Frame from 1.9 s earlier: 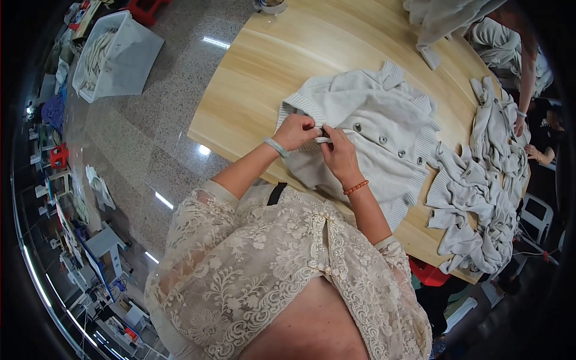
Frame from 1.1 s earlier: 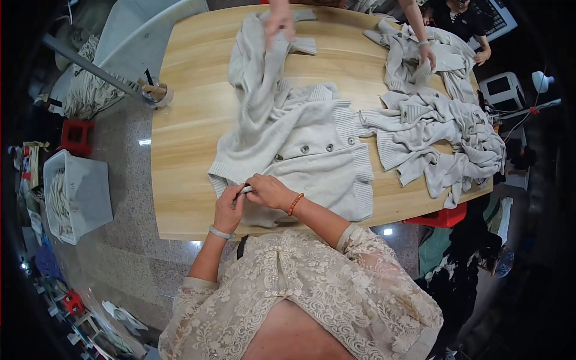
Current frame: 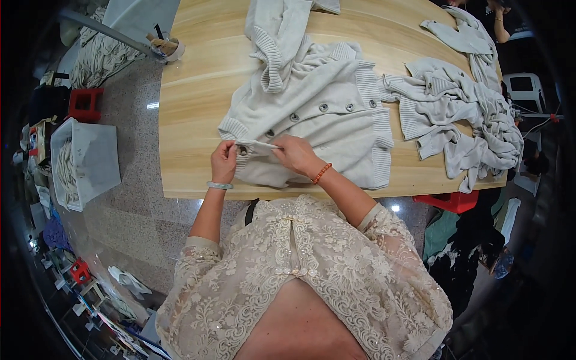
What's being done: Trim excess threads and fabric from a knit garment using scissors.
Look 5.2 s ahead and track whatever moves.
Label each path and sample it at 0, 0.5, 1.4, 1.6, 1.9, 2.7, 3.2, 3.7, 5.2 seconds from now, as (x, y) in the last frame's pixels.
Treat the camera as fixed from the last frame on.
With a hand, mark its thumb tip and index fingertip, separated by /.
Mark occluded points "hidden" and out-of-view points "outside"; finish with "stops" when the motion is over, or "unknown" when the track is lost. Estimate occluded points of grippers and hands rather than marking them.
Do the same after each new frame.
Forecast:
left hand: (238, 146)/(239, 142) (265, 151)/(268, 147) (276, 142)/(276, 142) (275, 150)/(279, 146) (268, 148)/(274, 143) (282, 135)/(287, 128) (289, 131)/(287, 132) (287, 143)/(293, 138) (298, 134)/(295, 135)
right hand: (276, 152)/(275, 149) (276, 153)/(274, 147) (279, 155)/(283, 143) (281, 155)/(282, 144) (284, 153)/(278, 148) (298, 145)/(298, 143) (291, 144)/(295, 134) (298, 148)/(297, 142) (300, 147)/(304, 137)

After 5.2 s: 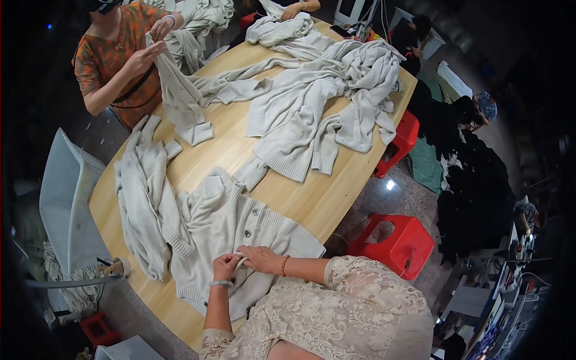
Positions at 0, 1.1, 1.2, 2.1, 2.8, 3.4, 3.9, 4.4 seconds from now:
light grey buttoned knit cardigan: (236, 238) (234, 245) (231, 243) (226, 249) (228, 247) (229, 244) (230, 246) (226, 249)
left hand: (239, 256)/(239, 257) (240, 270)/(243, 268) (241, 271)/(240, 269) (261, 242)/(262, 243) (259, 255)/(262, 251) (254, 257)/(248, 255) (274, 238)/(272, 236) (274, 236)/(275, 236)
right hand: (248, 264)/(243, 255) (253, 270)/(251, 268) (255, 268)/(256, 265) (267, 250)/(262, 240) (269, 253)/(268, 250) (276, 249)/(279, 244) (284, 243)/(283, 239) (280, 244)/(275, 235)

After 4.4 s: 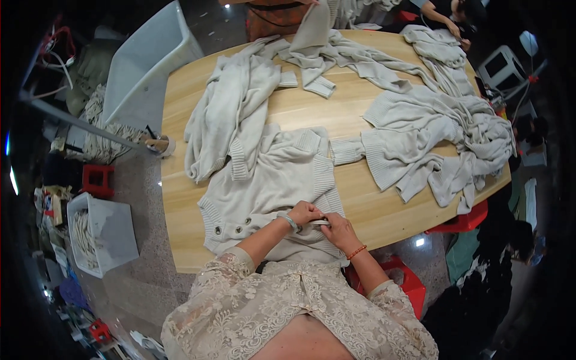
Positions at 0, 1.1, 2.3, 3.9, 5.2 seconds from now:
light grey buttoned knit cardigan: (275, 198) (270, 205) (288, 240) (159, 68) hidden
light grey buttoned knit cardigan: (232, 110) (232, 110) (232, 110) (232, 110) (295, 145)
left hand: (323, 217)/(323, 217) (317, 232)/(321, 229) (303, 246)/(299, 233) (86, 43)/(98, 35) (303, 214)/(311, 209)
right hand: (323, 227)/(325, 217) (329, 238)/(325, 234) (365, 266)/(359, 258) (309, 189)/(308, 188) (362, 189)/(357, 181)

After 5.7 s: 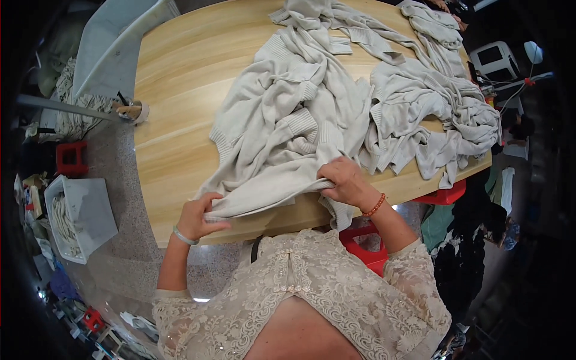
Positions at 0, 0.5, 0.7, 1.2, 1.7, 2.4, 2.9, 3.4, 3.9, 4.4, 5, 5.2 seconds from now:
light grey buttoned knit cardigan: (279, 139) (271, 144) (270, 148) (281, 166) (283, 153) (285, 154) (298, 141) (292, 141) stops
red-handled long-neck lighter: hidden hidden hidden hidden hidden hidden hidden (377, 280) (367, 283) (388, 244) (343, 196) (363, 187)
left hand: (227, 225)/(219, 200) (256, 217)/(253, 196) (241, 211)/(244, 194) (196, 232)/(206, 240) (215, 196)/(217, 193) (213, 211)/(214, 215) (261, 198)/(267, 184) (325, 171)/(337, 155) (323, 169)/(338, 153) (337, 188)/(345, 161) (348, 184)/(354, 191) (345, 181)/(341, 155)
right hand: (321, 188)/(321, 178) (310, 217)/(308, 206) (323, 214)/(316, 205) (391, 202)/(380, 190) (348, 133)/(349, 125) (346, 125)/(352, 126) (400, 196)/(405, 192) (366, 278)/(372, 281) (359, 279)/(359, 283) (373, 263)/(376, 261) (351, 215)/(362, 192) (369, 203)/(371, 194)

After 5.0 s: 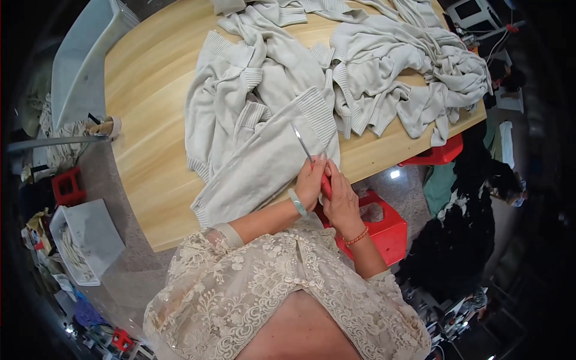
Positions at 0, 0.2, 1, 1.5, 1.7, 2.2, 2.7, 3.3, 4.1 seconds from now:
light grey buttoned knit cardigan: (256, 130) (256, 130) (254, 130) (248, 137) (232, 130) (232, 130) (232, 130) (236, 126) (240, 134)
red-handled long-neck lighter: (316, 168) (338, 155) (296, 153) (310, 159) (307, 163) (255, 165) (241, 174) (279, 110) (230, 33)
left hand: (317, 155)/(327, 161) (315, 152)/(305, 125) (327, 131)/(318, 106) (308, 145)/(296, 124) (271, 170)/(255, 153) (270, 170)/(254, 154) (271, 168)/(256, 151) (193, 158)/(189, 154) (225, 180)/(223, 172)
right hand: (329, 188)/(335, 161) (347, 172)/(347, 162) (316, 164)/(320, 155) (327, 170)/(323, 161) (327, 171)/(323, 163) (274, 173)/(278, 164) (258, 182)/(263, 173) (288, 127)/(307, 128) (226, 51)/(239, 55)

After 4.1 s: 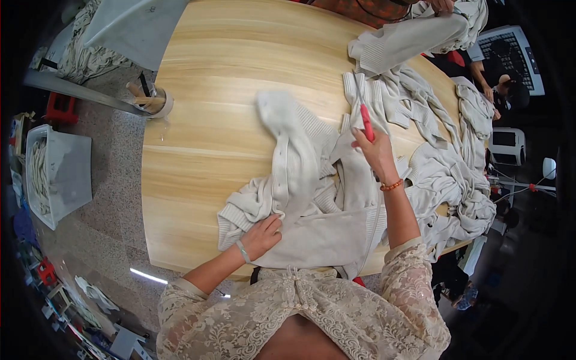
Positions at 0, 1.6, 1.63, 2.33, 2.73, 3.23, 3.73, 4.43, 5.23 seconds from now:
red-handled long-neck lighter: (364, 110) (341, 252) (333, 255) (318, 253) (310, 257) (330, 252) (340, 256) (358, 253) (377, 242)
left hand: (274, 240)/(278, 234) (249, 242)/(250, 234) (248, 241)/(250, 234) (276, 237)/(277, 229) (269, 235)/(269, 228) (296, 228)/(296, 221) (300, 230)/(304, 224) (333, 217)/(336, 210) (361, 197)/(364, 188)
right hand: (354, 130)/(358, 138) (351, 261)/(355, 254) (345, 264)/(349, 256) (330, 267)/(331, 258) (320, 271)/(326, 263) (338, 267)/(343, 259) (346, 271)/(351, 264) (362, 266)/(367, 261) (376, 257)/(380, 253)

